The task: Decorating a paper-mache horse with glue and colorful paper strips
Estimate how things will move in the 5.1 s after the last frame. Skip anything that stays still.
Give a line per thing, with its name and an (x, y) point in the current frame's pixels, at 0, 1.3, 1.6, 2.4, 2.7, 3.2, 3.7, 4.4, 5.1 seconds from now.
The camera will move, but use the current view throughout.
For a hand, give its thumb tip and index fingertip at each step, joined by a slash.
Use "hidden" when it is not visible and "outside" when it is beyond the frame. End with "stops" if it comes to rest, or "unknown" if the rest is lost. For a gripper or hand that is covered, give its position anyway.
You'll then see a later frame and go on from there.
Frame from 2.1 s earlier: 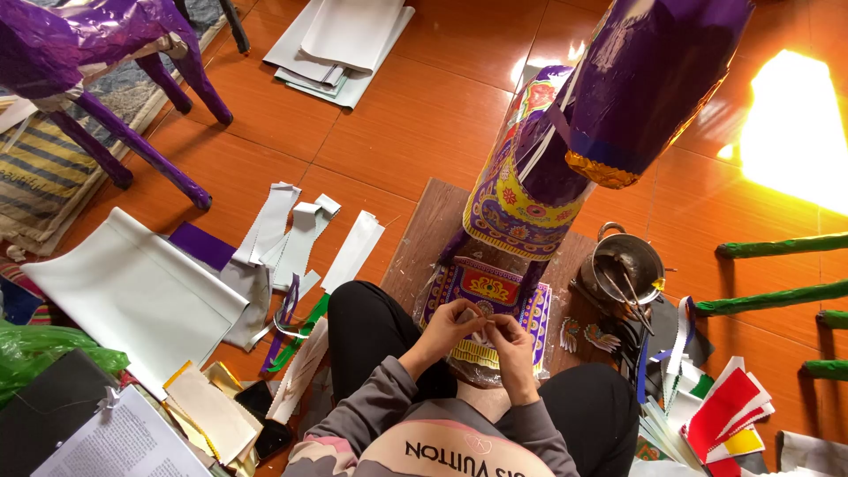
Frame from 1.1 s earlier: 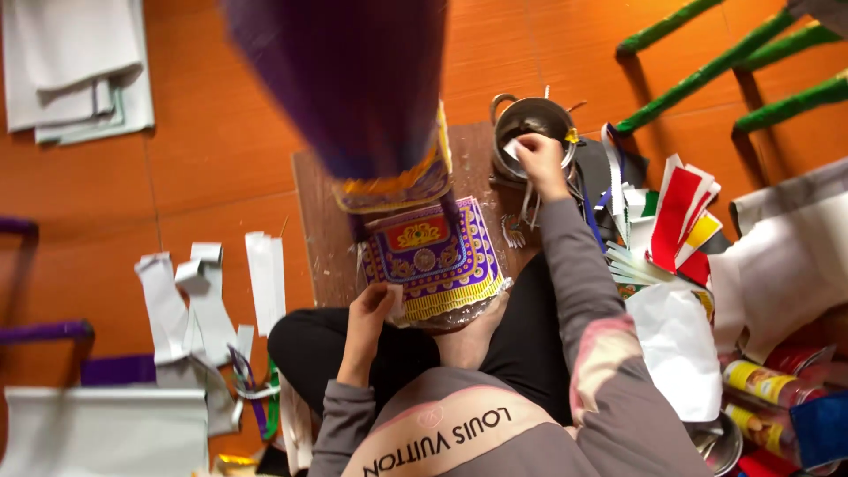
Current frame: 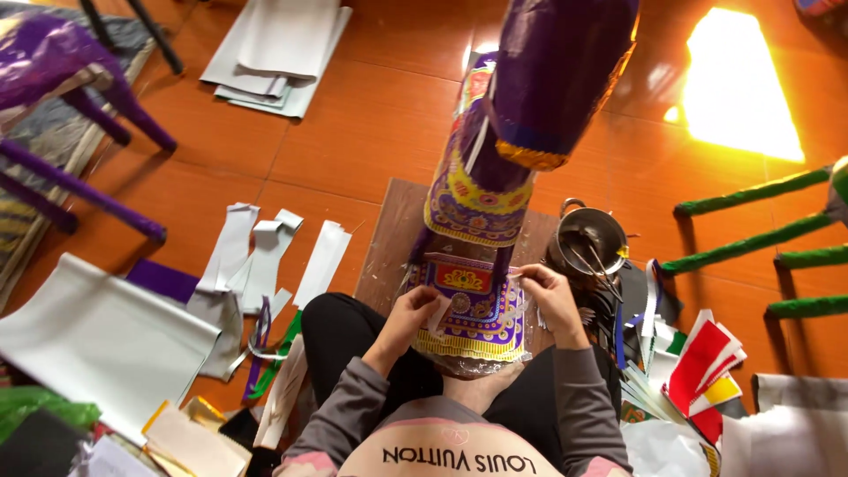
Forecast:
white fringed paper strip: (437, 314) (436, 321) (436, 325) (436, 326) (435, 326) (437, 326) (438, 326) (445, 330) (449, 333)
white fringed paper strip: (514, 277) (482, 303) (481, 305) (479, 299) (478, 299) (479, 303) (477, 305) (481, 305) (477, 313)
left hand: (438, 301)/(442, 296) (448, 307)/(446, 296) (448, 307)/(447, 301) (450, 307)/(451, 299) (449, 307)/(449, 302) (446, 306)/(449, 302) (449, 312)/(452, 306) (458, 318)/(460, 310) (457, 326)/(459, 317)
right hand: (518, 283)/(511, 269) (480, 302)/(475, 293) (477, 304)/(474, 294) (480, 301)/(476, 293) (480, 301)/(476, 294) (479, 303)/(475, 296) (479, 302)/(475, 296) (482, 301)/(478, 295) (479, 316)/(474, 316)

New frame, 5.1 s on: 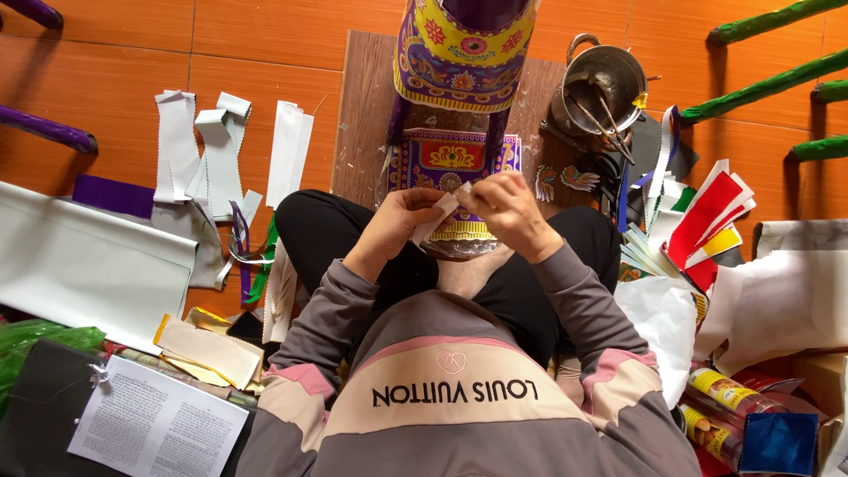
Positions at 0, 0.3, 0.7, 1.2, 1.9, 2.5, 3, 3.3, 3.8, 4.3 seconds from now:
white fringed paper strip: (435, 219) (429, 230) (429, 221) (421, 224) (390, 129) outside outside outside (466, 32) (463, 49)
white fringed paper strip: (464, 193) (445, 214) (443, 206) (439, 201) (515, 114) outside outside (538, 15) (524, 22) (535, 5)
left hand: (443, 210)/(446, 199) (447, 211)/(451, 197) (446, 207)/(449, 193) (443, 207)/(448, 192) (389, 83)/(392, 71) outside outside outside outside outside
right hand: (467, 197)/(460, 198) (453, 203)/(448, 202) (458, 192)/(447, 190) (465, 192)/(450, 192) (535, 80)/(542, 67) outside outside outside outside outside

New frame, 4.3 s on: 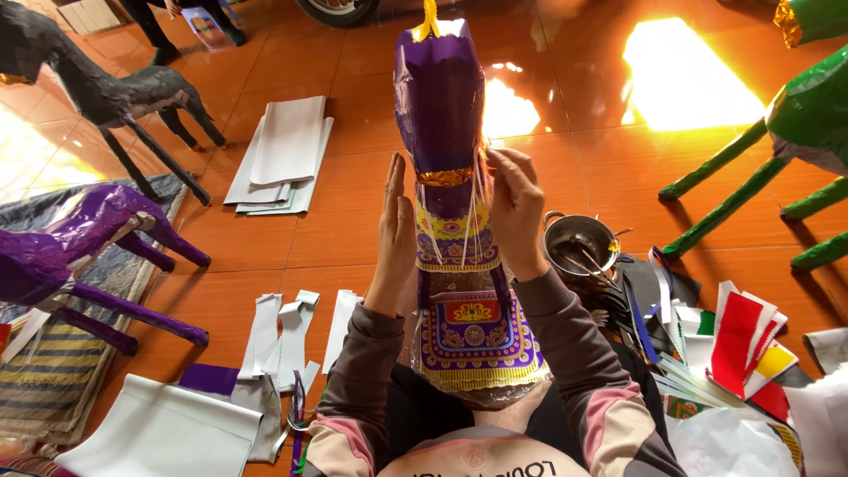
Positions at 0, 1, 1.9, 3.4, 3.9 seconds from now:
left hand: (402, 197)/(398, 158) (405, 201)/(398, 165) (370, 211)/(365, 193) (449, 385)/(452, 387) (447, 384)/(450, 386)
right hand: (496, 169)/(486, 149) (492, 184)/(479, 163) (524, 227)/(523, 208) outside outside

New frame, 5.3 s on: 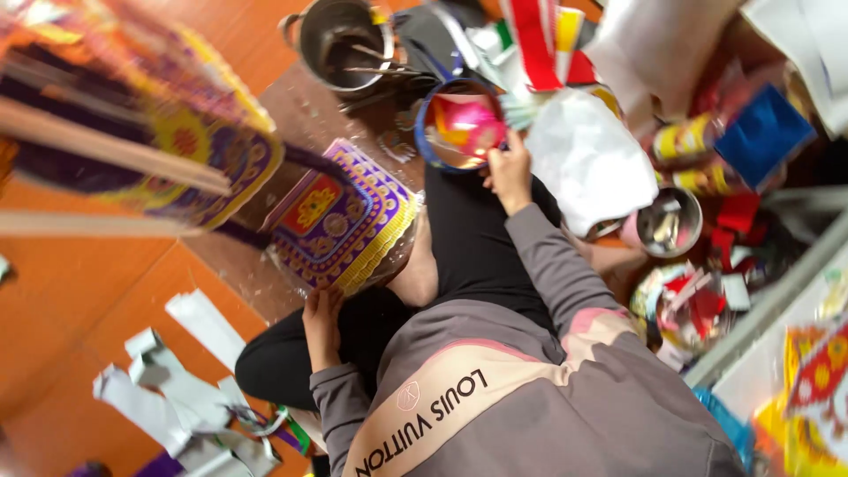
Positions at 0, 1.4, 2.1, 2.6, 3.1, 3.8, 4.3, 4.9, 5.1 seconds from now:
blue bowl of paper cutouts: (461, 126) (388, 131) stops
paper horse eye: hidden hidden hidden (378, 128) (348, 241) (286, 323) (289, 321) (296, 282) (296, 244)
paper horse eye: hidden hidden hidden hidden hidden hidden (380, 136) (333, 169) (294, 221)
left hand: (324, 289)/(325, 282) (270, 337)/(267, 329) (269, 339)/(266, 331) (266, 337)/(264, 329) (358, 253)/(345, 238) (289, 327)/(285, 319) (291, 327)/(286, 319) (302, 284)/(297, 277) (301, 248)/(296, 243)
right hand: (491, 152)/(496, 128) (396, 134)/(388, 134) (381, 146)/(372, 146) (367, 126)/(366, 123) (352, 241)/(339, 233) (388, 143)/(380, 137) (378, 134)/(372, 126) (334, 163)/(332, 160) (291, 218)/(292, 218)

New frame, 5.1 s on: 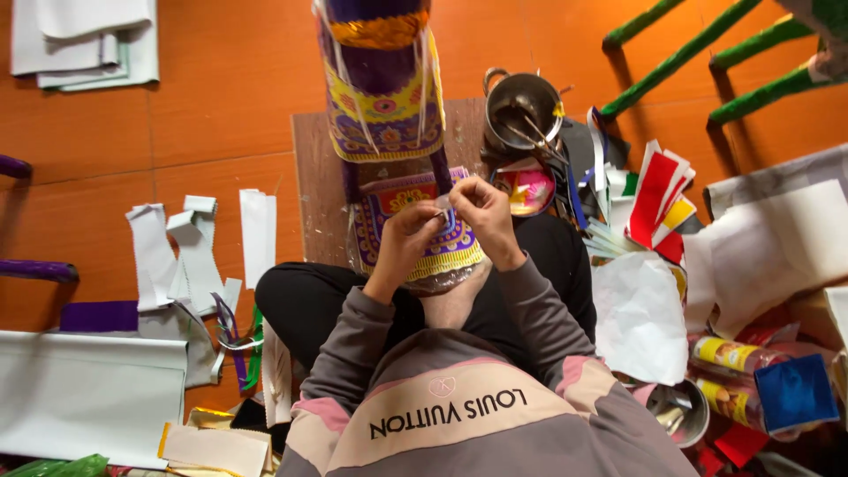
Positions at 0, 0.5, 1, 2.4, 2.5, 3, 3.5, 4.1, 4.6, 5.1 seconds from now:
paper horse eye: (440, 215) (406, 219) outside outside outside outside stops
paper horse eye: (447, 199) (432, 206) (466, 143) outside outside outside outside stops
left hand: (440, 220)/(440, 214) (409, 215)/(413, 213) outside outside outside outside (220, 3)/outside (311, 283)/(315, 272) (323, 274)/(328, 266) (324, 274)/(329, 265)
right hand: (449, 195)/(449, 196) (427, 210)/(424, 209) (460, 155)/(460, 155) outside outside outside outside (532, 224)/(523, 229) (511, 203)/(502, 191) (528, 203)/(528, 172)

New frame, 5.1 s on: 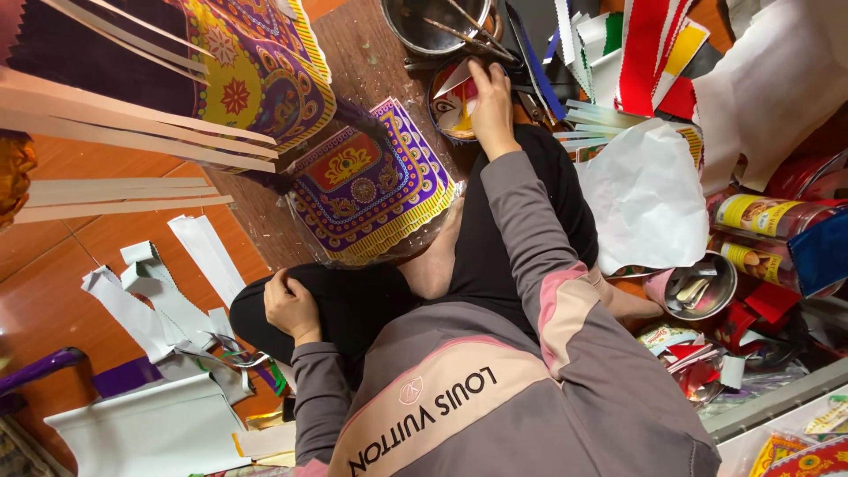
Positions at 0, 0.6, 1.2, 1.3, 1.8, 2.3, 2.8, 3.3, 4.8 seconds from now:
small white paper cutout: hidden hidden hidden hidden hidden (352, 252) (358, 249) (361, 237) (387, 241)
left hand: (285, 281)/(286, 269) (286, 280)/(286, 269) (285, 282)/(285, 273) (286, 283)/(287, 275) (295, 273)/(292, 264) (357, 252)/(360, 248) (354, 258)/(358, 249) (354, 253)/(358, 252) (348, 257)/(350, 253)
right hand: (485, 102)/(472, 60) (471, 93)/(474, 79) (454, 124)/(455, 123) (448, 130)/(451, 126) (423, 142)/(423, 150) (346, 260)/(351, 256) (357, 248)/(353, 245) (368, 230)/(368, 227) (380, 234)/(373, 218)

